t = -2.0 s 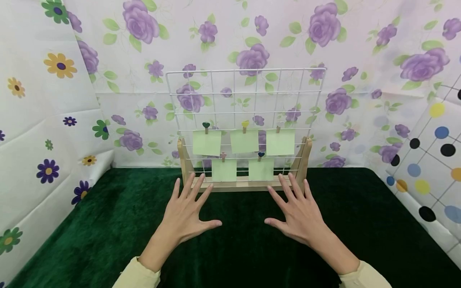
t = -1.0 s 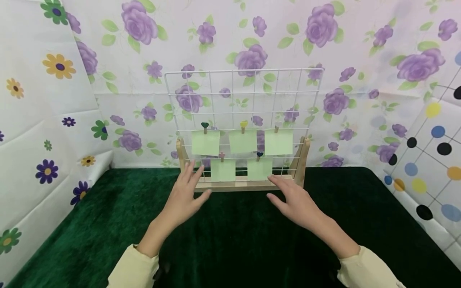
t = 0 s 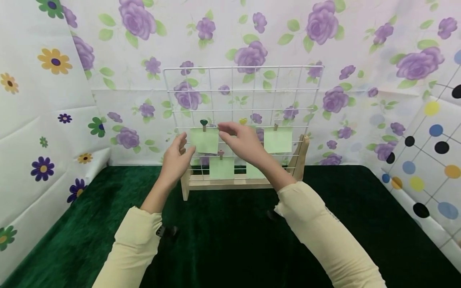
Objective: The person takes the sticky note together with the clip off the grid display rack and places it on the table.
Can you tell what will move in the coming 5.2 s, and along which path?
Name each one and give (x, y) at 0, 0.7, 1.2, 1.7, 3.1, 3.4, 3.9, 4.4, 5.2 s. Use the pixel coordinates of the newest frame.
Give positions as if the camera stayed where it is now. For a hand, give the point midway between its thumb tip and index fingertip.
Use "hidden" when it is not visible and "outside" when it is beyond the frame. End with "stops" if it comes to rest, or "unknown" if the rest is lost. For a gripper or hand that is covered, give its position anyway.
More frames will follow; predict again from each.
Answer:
light green sticky note: (205, 141) (205, 141) (203, 141) (205, 142) (205, 141) (205, 141) (205, 144) (206, 147) (205, 174)
wooden clip with green heart: (204, 125) (204, 125) (203, 122) (202, 122) (203, 124) (203, 124) (203, 122) (206, 124) (222, 154)
left hand: (189, 139) (189, 135) (189, 136) (192, 136) (192, 135) (192, 134) (192, 136) (193, 138) (194, 160)
right hand: (216, 129) (205, 119) (203, 118) (199, 120) (198, 120) (198, 119) (198, 116) (203, 121) (221, 149)

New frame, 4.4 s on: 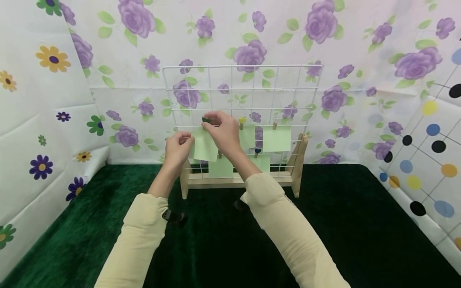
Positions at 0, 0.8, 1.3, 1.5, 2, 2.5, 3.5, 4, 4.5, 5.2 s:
light green sticky note: (205, 146) (205, 172) (197, 186) (194, 197) (178, 205) (160, 207) (151, 209) (150, 212) stops
wooden clip with green heart: (205, 122) (221, 153) (246, 172) (256, 180) (282, 189) (306, 196) (322, 201) stops
left hand: (192, 137) (193, 159) (186, 174) (184, 180) (168, 189) (153, 193) (141, 199) (141, 201) (140, 199) (139, 189)
right hand: (202, 119) (220, 148) (241, 168) (251, 175) (276, 183) (299, 187) (314, 194) (314, 195) (315, 192) (318, 185)

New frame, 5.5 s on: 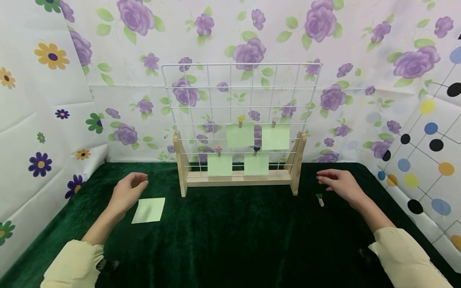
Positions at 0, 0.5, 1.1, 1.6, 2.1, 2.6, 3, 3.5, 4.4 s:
left hand: (147, 177) (176, 172) (200, 160) (215, 145) (219, 138) (222, 132) (224, 131) stops
right hand: (313, 174) (298, 168) (281, 155) (263, 137) (250, 127) (242, 118) (237, 116) (236, 117) (234, 120)

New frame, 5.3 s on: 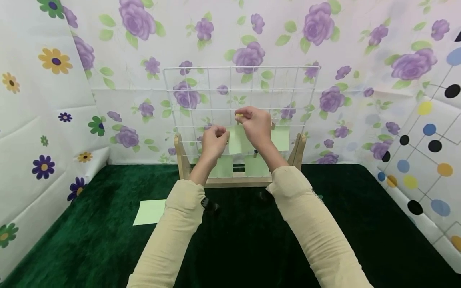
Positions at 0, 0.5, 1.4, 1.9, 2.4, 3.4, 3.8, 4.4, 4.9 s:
light green sticky note: (241, 140) (237, 148) (216, 178) (200, 194) (192, 198) (181, 207) (177, 208) stops
wooden clip with yellow heart: (238, 118) (237, 125) (257, 161) (275, 176) (293, 179) (328, 193) (328, 197) stops
left hand: (226, 132) (223, 138) (204, 165) (190, 181) (182, 185) (170, 195) (167, 198) stops
right hand: (233, 116) (232, 123) (252, 160) (270, 174) (288, 177) (321, 188) (322, 193) stops

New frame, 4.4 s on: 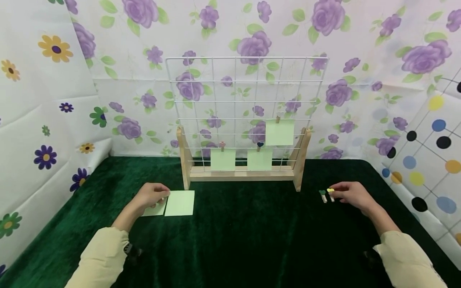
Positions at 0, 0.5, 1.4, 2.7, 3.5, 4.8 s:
left hand: (169, 192) (168, 192) (170, 184) (224, 156) (257, 128) (267, 126)
right hand: (324, 190) (323, 190) (327, 180) (296, 129) (281, 113) (270, 113)

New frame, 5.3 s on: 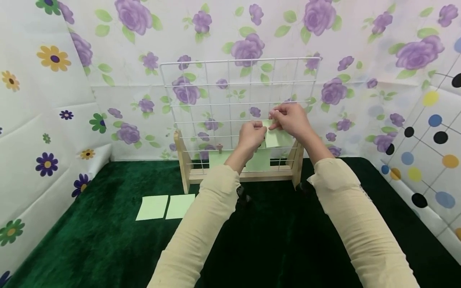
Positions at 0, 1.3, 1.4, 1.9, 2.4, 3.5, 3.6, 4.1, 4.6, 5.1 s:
light green sticky note: (278, 137) (276, 140) (275, 142) (257, 159) (242, 166) (219, 190) (217, 192) (210, 200) (208, 203) (206, 203)
wooden clip with white heart: (272, 117) (276, 120) (276, 120) (279, 131) (290, 149) (318, 175) (322, 176) (336, 186) (339, 193) (338, 193)
left hand: (261, 127) (260, 131) (259, 133) (245, 145) (228, 156) (204, 180) (202, 181) (197, 188) (194, 192) (193, 192)
right hand: (266, 114) (269, 113) (269, 113) (273, 129) (282, 147) (311, 172) (314, 173) (329, 182) (331, 189) (330, 189)

